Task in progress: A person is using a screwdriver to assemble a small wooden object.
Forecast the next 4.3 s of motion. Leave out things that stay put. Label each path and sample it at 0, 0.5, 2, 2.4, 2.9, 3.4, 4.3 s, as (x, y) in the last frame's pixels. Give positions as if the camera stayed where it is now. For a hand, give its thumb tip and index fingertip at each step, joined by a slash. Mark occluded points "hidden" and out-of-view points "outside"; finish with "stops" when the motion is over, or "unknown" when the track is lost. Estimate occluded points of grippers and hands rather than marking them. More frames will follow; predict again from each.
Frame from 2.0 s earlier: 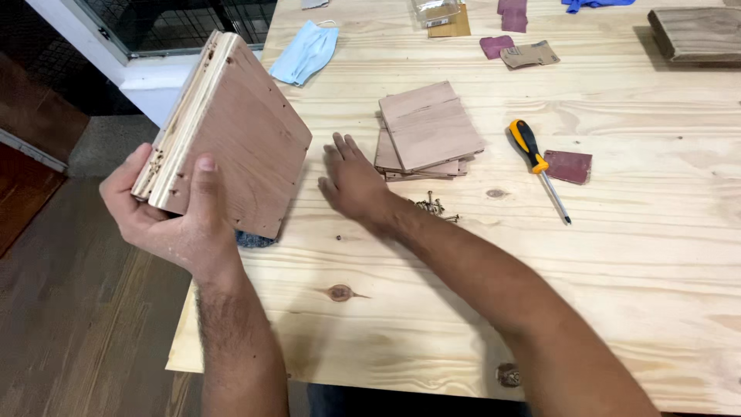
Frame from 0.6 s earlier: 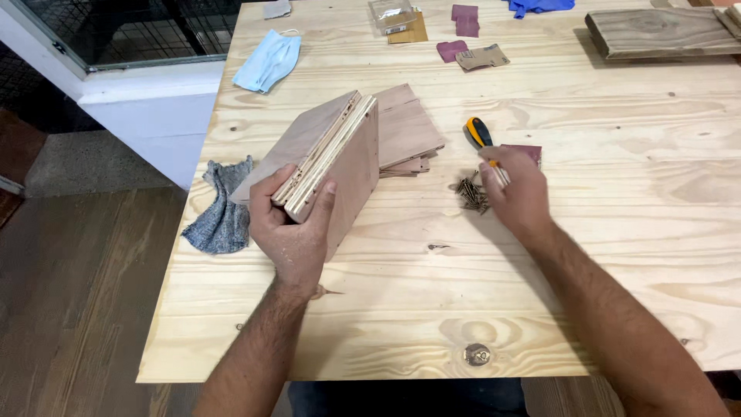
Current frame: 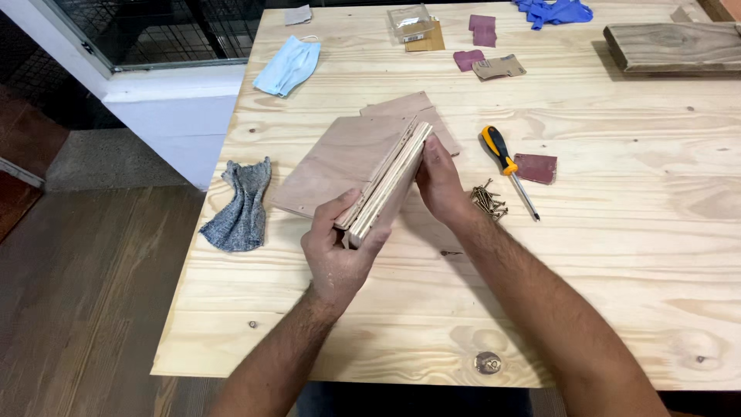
thick plywood panel: (391, 188) (389, 186) (380, 182) (380, 181) (376, 182) stops
plywood panel with drilled holes: (342, 166) (331, 168) (315, 144) (314, 145) (311, 144) stops
left hand: (385, 229)/(349, 197) (381, 222)/(356, 194) (367, 207)/(337, 188) (365, 208)/(336, 185) (362, 207)/(331, 184) (363, 211)/(335, 182) (361, 215)/(333, 178)
right hand: (429, 141)/(409, 128) (426, 131)/(410, 115) (484, 196)/(482, 192) (485, 191)/(482, 187) (448, 236)/(444, 231) (447, 230)/(446, 225) (367, 219)/(370, 210)

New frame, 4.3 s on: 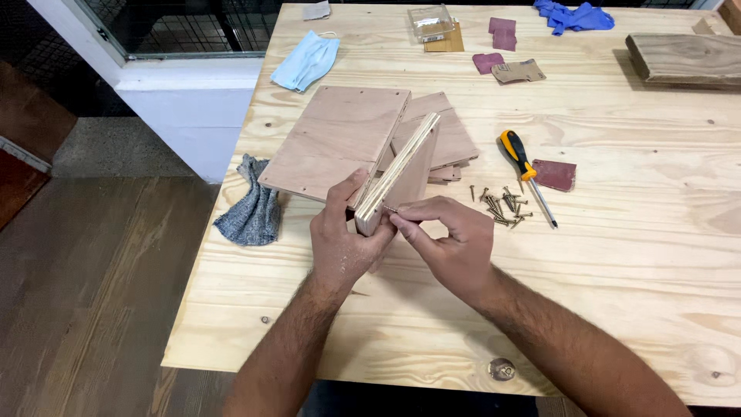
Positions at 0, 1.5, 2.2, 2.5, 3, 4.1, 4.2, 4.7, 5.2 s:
thick plywood panel: (403, 176) (401, 201) (404, 206) (403, 206) (403, 205) (403, 204) (402, 204) (401, 205) (402, 193)
plywood panel with drilled holes: (336, 141) (305, 107) (391, 133) (387, 132) (388, 136) (336, 95) (339, 98) (364, 137) (351, 154)
brass screw: (391, 211) (421, 154) (421, 155) (420, 154) (420, 155) (420, 156) (420, 155) (419, 155) (412, 171)
left hand: (386, 214)/(362, 175) (309, 165)/(252, 126) (333, 166)/(339, 146) (328, 166)/(334, 146) (326, 166)/(334, 146) (325, 169)/(314, 143) (322, 168)/(301, 141) (341, 175)/(353, 164) (398, 240)/(368, 174)
right hand: (395, 218)/(399, 209) (424, 159)/(434, 158) (423, 159)/(434, 157) (427, 158)/(438, 155) (428, 158)/(459, 119) (425, 160)/(453, 117) (425, 158)/(451, 118) (424, 158)/(440, 123) (415, 156)/(407, 149)

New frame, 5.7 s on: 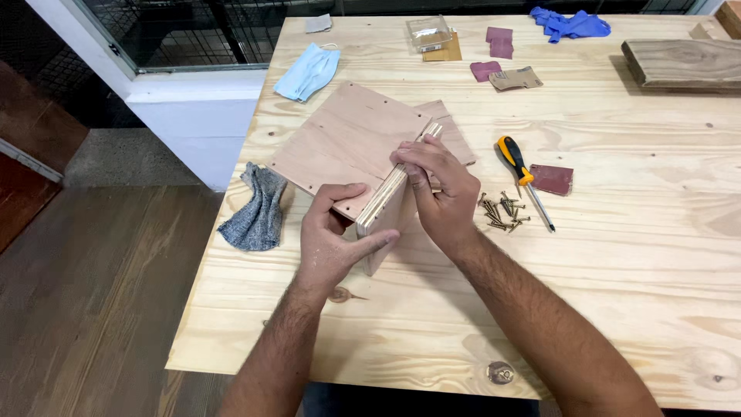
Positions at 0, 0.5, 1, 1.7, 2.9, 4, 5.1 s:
thick plywood panel: (394, 197) (401, 183) (403, 181) (409, 186) (405, 179) (400, 187) (395, 185)
plywood panel with drilled holes: (351, 146) (346, 144) (345, 148) (339, 158) (339, 164) (337, 163) (346, 175)
orange and black screwdriver: (524, 178) (524, 178) (524, 178) (524, 178) (524, 178) (524, 177) (498, 228)
brass screw: (396, 193) (388, 211) (386, 212) hidden (390, 210) (388, 203) (382, 202)
left hand: (391, 235)/(358, 189) (385, 219)/(353, 186) (387, 223)/(354, 181) (390, 226)/(357, 180) (389, 221)/(357, 185) (383, 209)/(346, 182) (382, 207)/(344, 181)
right hand: (405, 162)/(397, 155) (396, 217)/(400, 213) (385, 218)/(391, 213) (392, 212)/(397, 227) (400, 213)/(411, 217) (504, 150)/(527, 134) (546, 254)/(557, 225)

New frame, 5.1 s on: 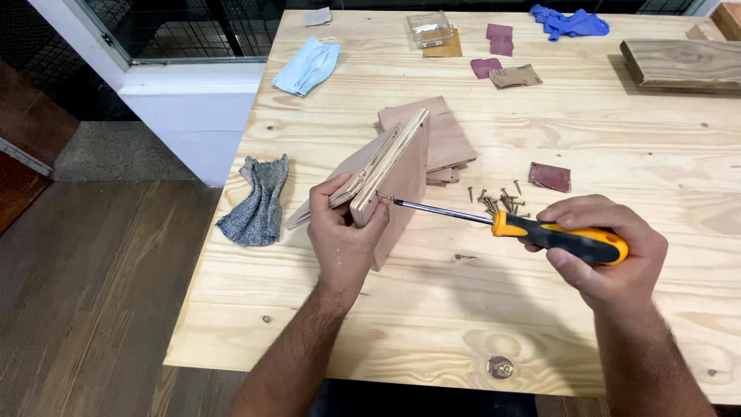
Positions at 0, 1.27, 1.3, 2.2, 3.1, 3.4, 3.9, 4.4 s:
thick plywood panel: (398, 181) (407, 177) (409, 177) (405, 173) (384, 170) stops
plywood panel with drilled holes: (350, 170) (339, 198) (340, 198) (340, 194) (329, 194) stops
orange and black screwdriver: (505, 225) (515, 245) (518, 247) (503, 241) (481, 205) (487, 209) stops
brass screw: (386, 198) (401, 205) (403, 205) (398, 196) (375, 187) (380, 187) stops
left hand: (386, 203)/(347, 177) (401, 213)/(373, 185) (403, 213)/(376, 186) (397, 202)/(372, 177) (378, 197)/(350, 177) (381, 199)/(352, 176) stops
right hand: (550, 251)/(561, 223) (545, 270)/(552, 253) (548, 270)/(555, 255) (533, 291)/(551, 244) (509, 223)/(507, 212) (506, 228)/(516, 200) (504, 228)/(515, 208) (508, 238)/(521, 215)

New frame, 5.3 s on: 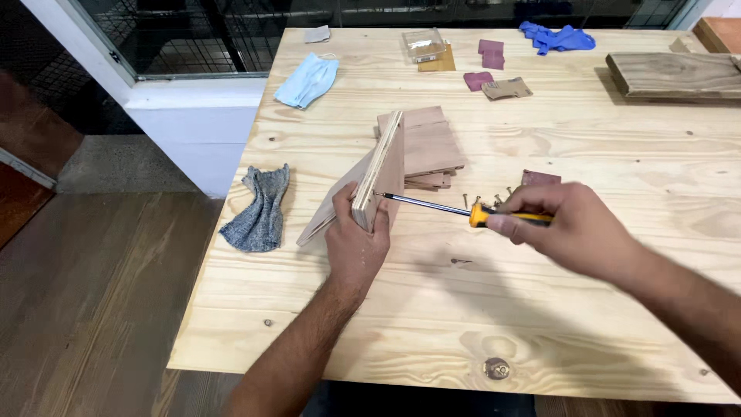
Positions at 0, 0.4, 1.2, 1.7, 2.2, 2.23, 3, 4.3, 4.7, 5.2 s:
thick plywood panel: (386, 176) (385, 179) (388, 177) (386, 181) (386, 175) (386, 176) (399, 175) (407, 201) stops
plywood panel with drilled holes: (332, 198) (331, 202) (333, 199) (332, 205) (333, 200) (332, 201) (345, 198) (347, 203) (326, 209) (332, 215)
orange and black screwdriver: (479, 215) (478, 224) (483, 224) (476, 225) (480, 212) (480, 214) (527, 175) (451, 164) stops
brass screw: (379, 193) (379, 198) (385, 199) (382, 200) (380, 197) (380, 198) (406, 202) (434, 216) stops
left hand: (382, 204)/(352, 185) (382, 208)/(353, 188) (387, 209)/(356, 187) (384, 211)/(354, 190) (384, 209)/(354, 186) (384, 209)/(354, 186) (399, 216)/(368, 190) (349, 229)/(345, 210) (306, 241)/(320, 231) (326, 251)/(321, 225)
right hand: (491, 222)/(500, 233) (487, 231)/(513, 260) (487, 226)/(496, 260) (477, 225)/(501, 257) (476, 227)/(498, 204) (477, 229)/(500, 210) (498, 189)/(506, 192) (428, 173)/(441, 176) stops

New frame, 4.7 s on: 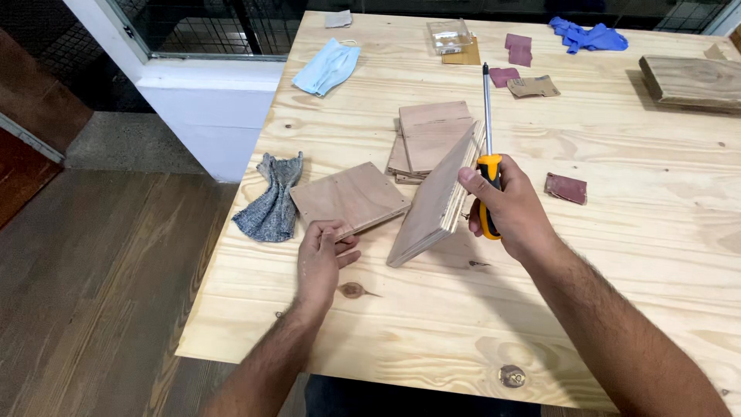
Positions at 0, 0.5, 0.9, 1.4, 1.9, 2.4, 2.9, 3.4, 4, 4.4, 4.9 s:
thick plywood panel: (437, 197) (441, 195) (441, 192) (437, 195) (442, 191) (443, 189) (444, 188) (448, 185) (448, 179) (442, 178) (438, 182)
plywood panel with drilled holes: (348, 199) (354, 205) (371, 201) (385, 160) (391, 151) (390, 149) (390, 145) (390, 143) (390, 144) (380, 156) (380, 148)
orange and black screwdriver: (489, 163) (493, 160) (489, 159) (480, 158) (482, 158) (480, 158) (480, 157) (479, 159) (479, 163) (473, 162) (469, 160)
brass screw: (465, 215) (467, 215) (461, 211) (453, 207) (455, 207) (453, 207) (454, 207) (456, 209) (454, 206) (447, 205) (445, 202)
left hand: (326, 230)/(341, 221) (346, 242)/(342, 215) (347, 229)/(353, 207) (401, 209)/(399, 194) (422, 207)/(418, 192) (422, 204)/(417, 189) (424, 198)/(420, 184) (429, 204)/(428, 193) (463, 243)/(428, 196) (451, 228)/(418, 190) (409, 200)/(413, 187)
right hand: (463, 170)/(474, 175) (467, 169)/(477, 173) (462, 167)/(473, 172) (452, 163)/(463, 168) (456, 160)/(465, 166) (455, 161)/(463, 168) (454, 160)/(463, 164) (455, 163)/(462, 168) (463, 159)/(483, 130) (455, 157)/(476, 122) (457, 156)/(477, 123)

